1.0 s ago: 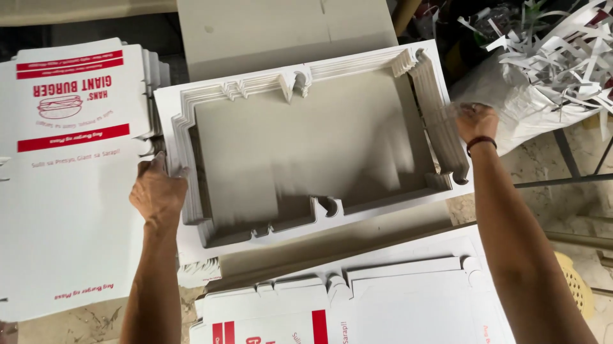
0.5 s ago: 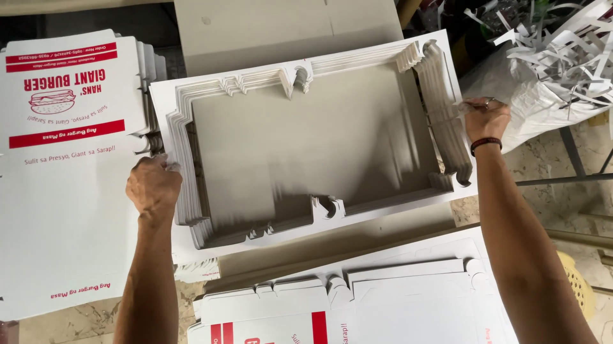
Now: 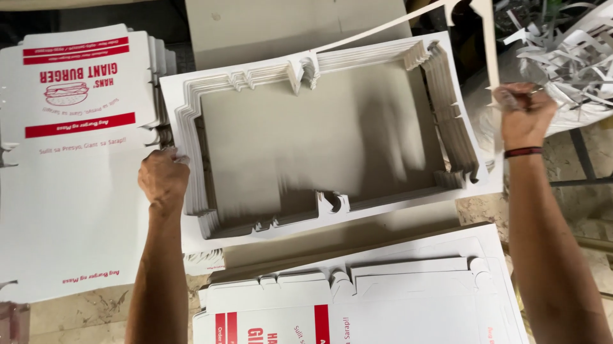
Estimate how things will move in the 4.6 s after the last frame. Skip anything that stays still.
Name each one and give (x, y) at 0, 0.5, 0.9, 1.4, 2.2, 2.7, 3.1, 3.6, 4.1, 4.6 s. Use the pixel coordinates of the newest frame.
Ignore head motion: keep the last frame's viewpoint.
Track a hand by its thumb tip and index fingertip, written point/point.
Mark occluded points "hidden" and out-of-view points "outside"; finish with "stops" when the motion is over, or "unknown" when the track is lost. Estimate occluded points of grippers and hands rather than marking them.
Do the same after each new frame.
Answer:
stack of white die-cut cardboard frames: (323, 143) (320, 138) (317, 139) (322, 144) (324, 139) (324, 141) (333, 138) (334, 134) (337, 134) (331, 139)
left hand: (178, 162)/(180, 152) (176, 160)/(179, 145) (185, 155)/(171, 141) (248, 259)/(254, 215) (186, 172)/(176, 159) (184, 172)/(175, 157) (182, 170)/(174, 155) (178, 168)/(181, 161) (182, 165)/(177, 153) (204, 271)/(163, 235)
right hand: (494, 93)/(504, 89) (462, 99)/(463, 95) (465, 103)/(465, 98) (436, 208)/(438, 183) (470, 140)/(475, 137) (486, 129)/(493, 125) (498, 123)/(502, 117) (474, 133)/(479, 132) (470, 129)/(475, 139) (496, 200)/(523, 177)

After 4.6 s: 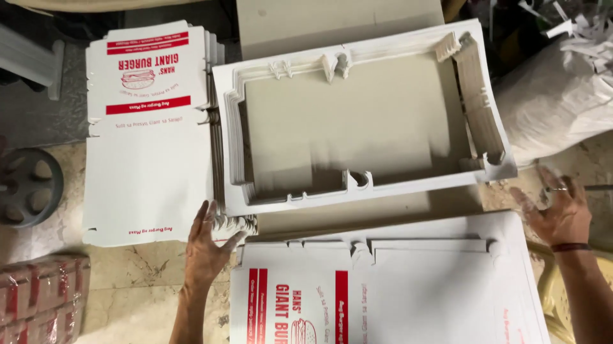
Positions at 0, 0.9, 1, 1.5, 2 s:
left hand: (242, 226)/(212, 193) (269, 203)/(274, 194) (268, 210)/(269, 200) (260, 214)/(268, 201) (262, 205)/(265, 209)
right hand: (517, 183)/(546, 162) (431, 189)/(439, 179) (429, 189)/(439, 180) (431, 193)/(435, 179) (429, 186)/(434, 172)

